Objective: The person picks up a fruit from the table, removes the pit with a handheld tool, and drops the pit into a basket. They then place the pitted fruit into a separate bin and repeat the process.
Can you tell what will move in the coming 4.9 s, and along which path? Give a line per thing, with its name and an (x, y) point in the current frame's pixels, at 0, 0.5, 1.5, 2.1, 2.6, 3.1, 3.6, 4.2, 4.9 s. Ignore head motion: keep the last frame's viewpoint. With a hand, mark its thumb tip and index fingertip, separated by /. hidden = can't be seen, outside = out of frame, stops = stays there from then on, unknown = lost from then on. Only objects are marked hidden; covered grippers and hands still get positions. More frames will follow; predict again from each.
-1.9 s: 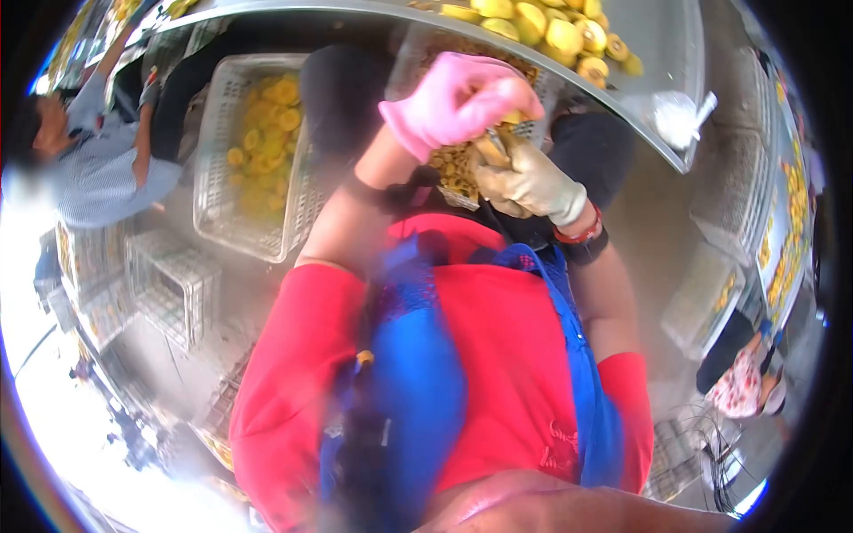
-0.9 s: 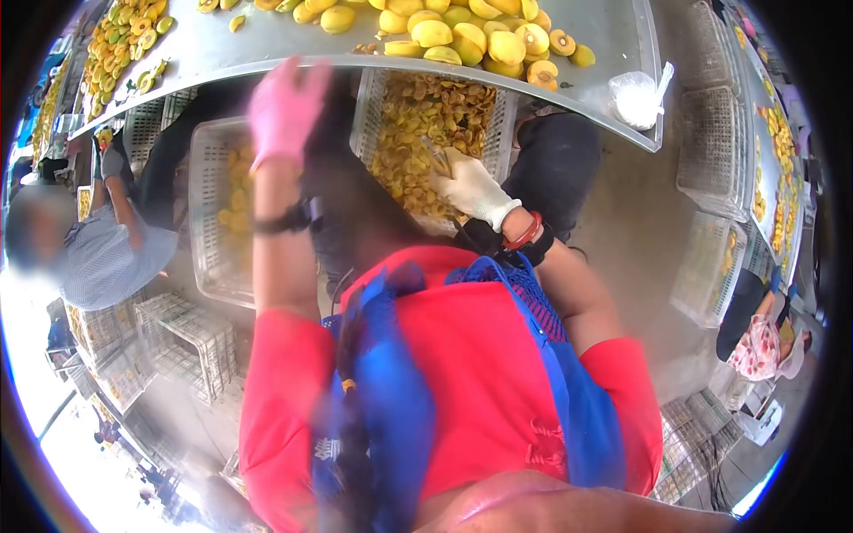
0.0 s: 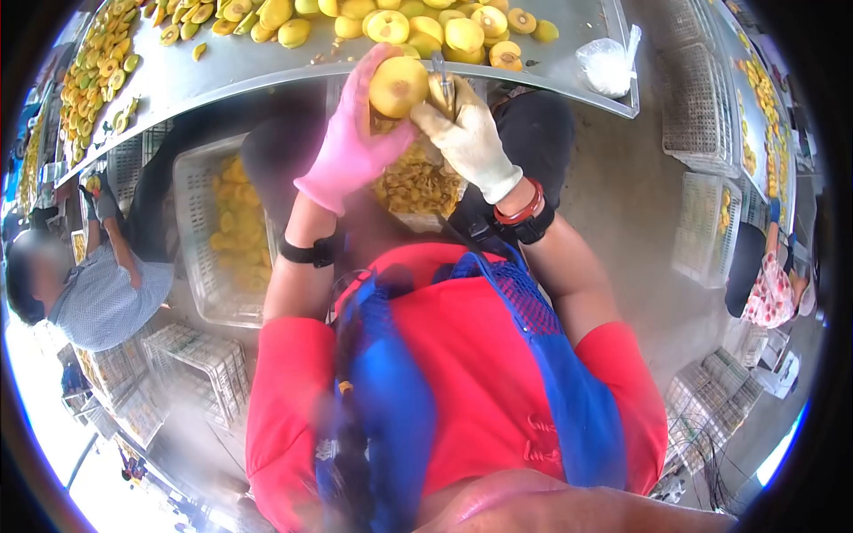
metal loop pitting tool: (444, 88) (420, 113) (413, 122) (405, 137) (408, 158) (409, 189) (404, 162) (430, 151) (423, 107)
yellow-green peach half: (399, 87) (394, 92) (392, 106) (384, 103) (390, 128) (409, 163) hidden hidden hidden
yellow peach half: hidden hidden hidden hidden hidden hidden hidden (357, 7) (374, 88)
left hand: (412, 117)/(391, 57) (380, 90)/(383, 55) (363, 103)/(387, 66) (316, 78)/(397, 67) (342, 77)/(413, 110) (406, 128)/(421, 143) (159, 197)/(157, 196) (395, 32)/(375, 4) (369, 77)/(378, 46)
right hand: (413, 106)/(422, 90) (409, 142)/(421, 120) (394, 153)/(403, 123) (392, 164)/(390, 136) (401, 170)/(391, 165) (395, 206)/(401, 203) (402, 187)/(403, 175) (424, 169)/(431, 164) (415, 137)/(429, 104)

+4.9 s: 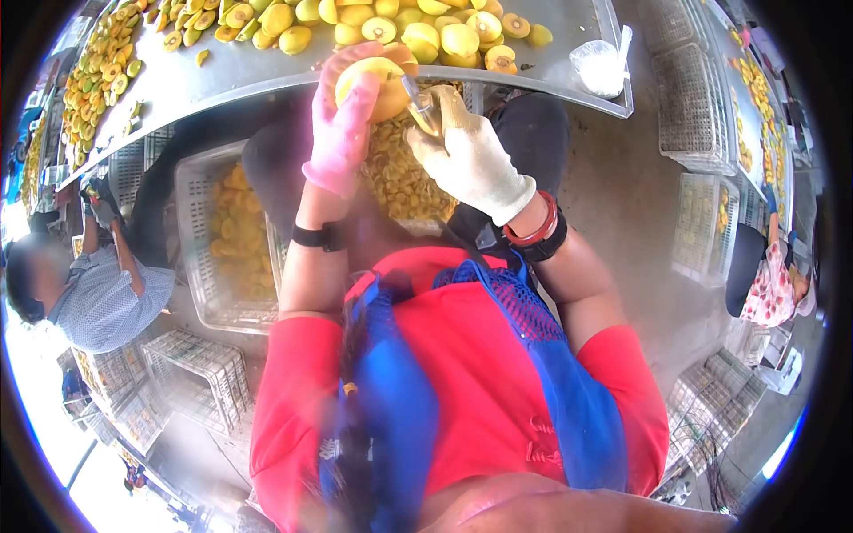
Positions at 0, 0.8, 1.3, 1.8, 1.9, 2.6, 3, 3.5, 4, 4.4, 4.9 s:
metal loop pitting tool: (420, 107) (424, 128) (419, 144) (416, 152) (412, 157) (410, 164) (404, 185) (365, 185) (411, 152) (410, 155) (414, 74)
yellow peach half: (373, 88) (389, 106) (411, 105) (407, 117) (399, 123) (407, 125) (406, 155) (270, 157) hidden hidden hidden
left hand: (369, 78)/(376, 48) (372, 106)/(391, 71) (394, 95)/(402, 75) (368, 92)/(419, 91) (336, 97)/(413, 95) (362, 96)/(422, 109) (405, 131)/(418, 138) (215, 141)/(279, 129) (163, 113)/(163, 110) (297, 14)/(271, 18) (329, 81)/(305, 44)
right hand: (412, 136)/(426, 104) (416, 163)/(419, 132) (412, 167)/(412, 134) (415, 173)/(405, 135) (410, 182)/(397, 143) (398, 194)/(386, 167) (396, 210)/(392, 196) (367, 210)/(359, 196) (406, 175)/(408, 167) (407, 173)/(414, 163) (399, 85)/(400, 93)

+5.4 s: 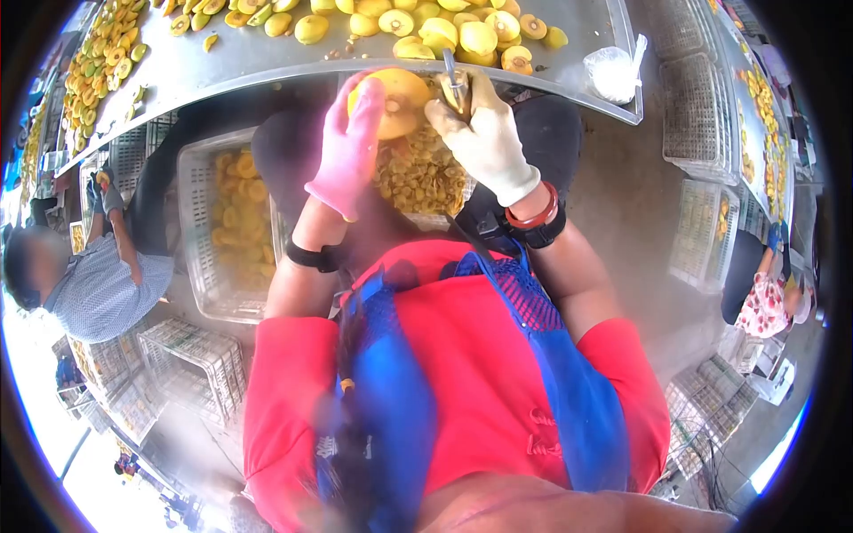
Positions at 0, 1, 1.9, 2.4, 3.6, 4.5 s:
metal loop pitting tool: (453, 85) (434, 123) (415, 143) (420, 163) (424, 153) (415, 123)
yellow-orange peach half: (392, 103) (409, 105) (408, 107) (415, 129) hidden hidden
yellow peach half: (311, 29) (311, 29) (311, 29) (311, 29) (311, 29) (331, 46)
left hand: (371, 82)/(390, 73) (411, 121)/(385, 69) (344, 81)/(412, 84) (388, 106)/(431, 107) (167, 124)/(154, 134) (293, 24)/(343, 17)
right hand: (430, 112)/(442, 93) (421, 163)/(417, 143) (416, 173)/(411, 143) (410, 186)/(412, 175) (415, 175)/(412, 171) (408, 143)/(412, 128)

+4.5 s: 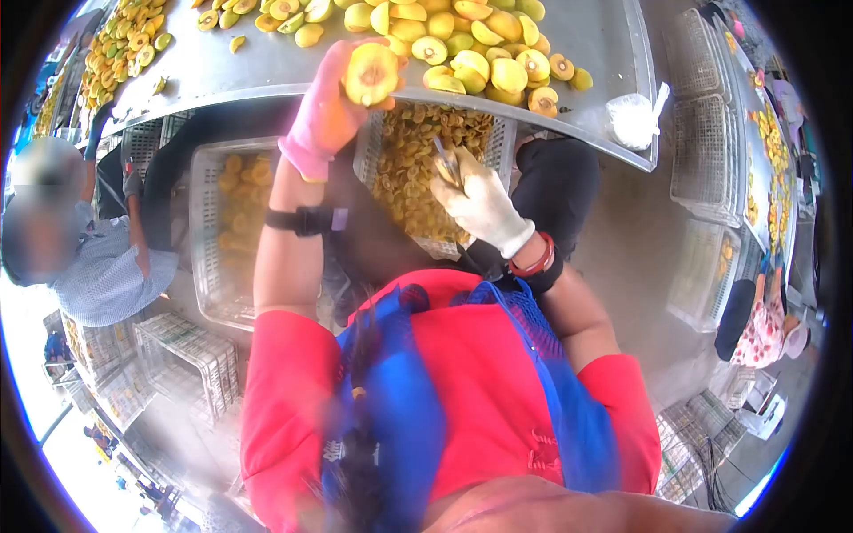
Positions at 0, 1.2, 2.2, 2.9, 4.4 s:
metal loop pitting tool: (446, 163) (444, 174) (458, 196) (444, 173) (423, 178)
yellow peach half: (371, 73) (436, 147) (448, 163) (382, 136) hidden
left hand: (336, 47)/(385, 44) (415, 150)/(436, 110) (444, 158)/(465, 134) (353, 113)/(381, 101) (269, 185)/(252, 164)
right hand: (437, 183)/(443, 168) (429, 206)/(424, 193) (450, 228)/(452, 214) (434, 206)/(435, 192) (420, 190)/(424, 178)

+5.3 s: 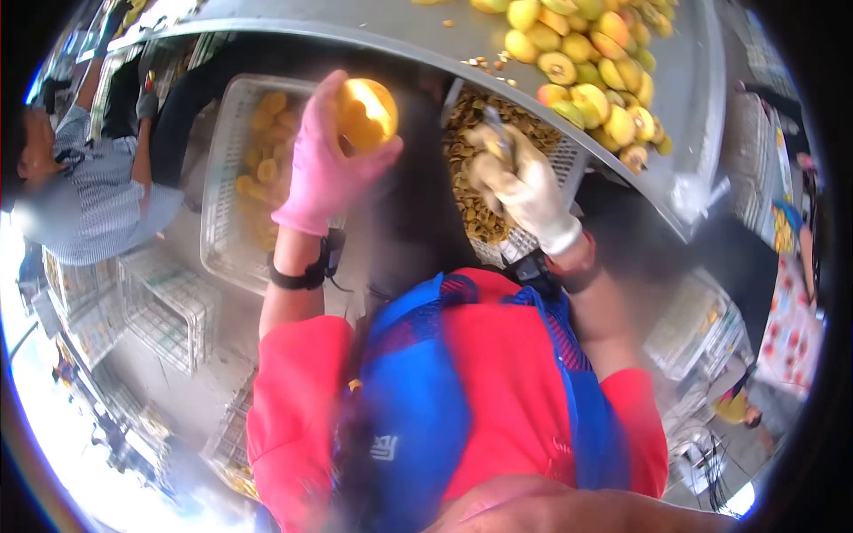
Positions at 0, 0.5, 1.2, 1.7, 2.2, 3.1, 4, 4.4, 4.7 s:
metal loop pitting tool: (498, 137) (588, 205) (582, 238) (579, 230) (577, 235) (578, 251) (586, 294) (594, 310) (576, 309)
orange pitted peach half: (365, 115) (529, 230) (571, 244) (579, 249) (582, 248) (607, 271) (610, 290) (610, 292) (628, 312)
left hand: (392, 141)/(339, 76) (503, 214)/(525, 161) (564, 254)/(567, 166) (574, 258)/(578, 179) (577, 245)/(585, 187) (611, 287)/(609, 201) (595, 294)/(627, 235) (575, 290)/(632, 238) (580, 360)/(650, 238)
right hand: (481, 159)/(476, 143) (580, 223)/(551, 208) (566, 260)/(583, 242) (560, 257)/(580, 244) (559, 260)/(576, 243) (564, 272)/(584, 255) (566, 324)/(567, 319) (576, 346)/(578, 337) (566, 330)/(577, 309)

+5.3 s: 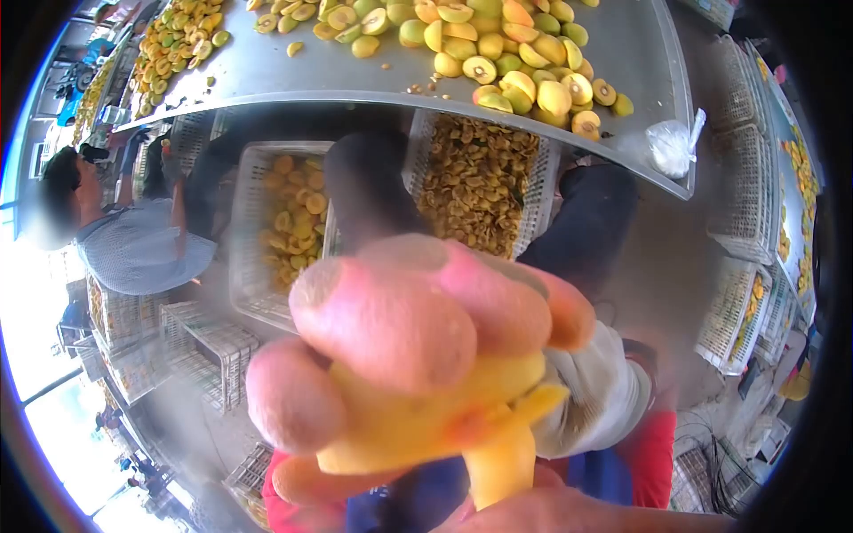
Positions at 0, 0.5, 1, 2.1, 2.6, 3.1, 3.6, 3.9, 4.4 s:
metal loop pitting tool: (463, 303) (446, 373) (348, 459) (514, 207) (508, 167) (501, 140) (505, 137) (505, 145) (509, 167)
orange pitted peach half: (426, 406) (404, 269) (435, 174) (428, 145) (450, 125) (474, 116) (491, 114) (498, 119) (514, 128)
small slice of peach flesh: (501, 460) (607, 434) stops
left hand: (315, 513)/(330, 453) (235, 380)/(303, 94) (272, 221)/(410, 74) (317, 153)/(401, 67) (370, 110)/(434, 67) (392, 123)/(451, 62) (437, 121)/(463, 62) (450, 138)/(472, 62) (406, 183)/(503, 71)
right hand: (494, 381)/(510, 371) (480, 350)/(504, 328) (424, 423)/(394, 384) (527, 245)/(532, 214) (513, 199)/(524, 163) (504, 172)/(515, 144) (507, 168)/(515, 142) (506, 177)/(519, 149) (504, 198)/(519, 173)

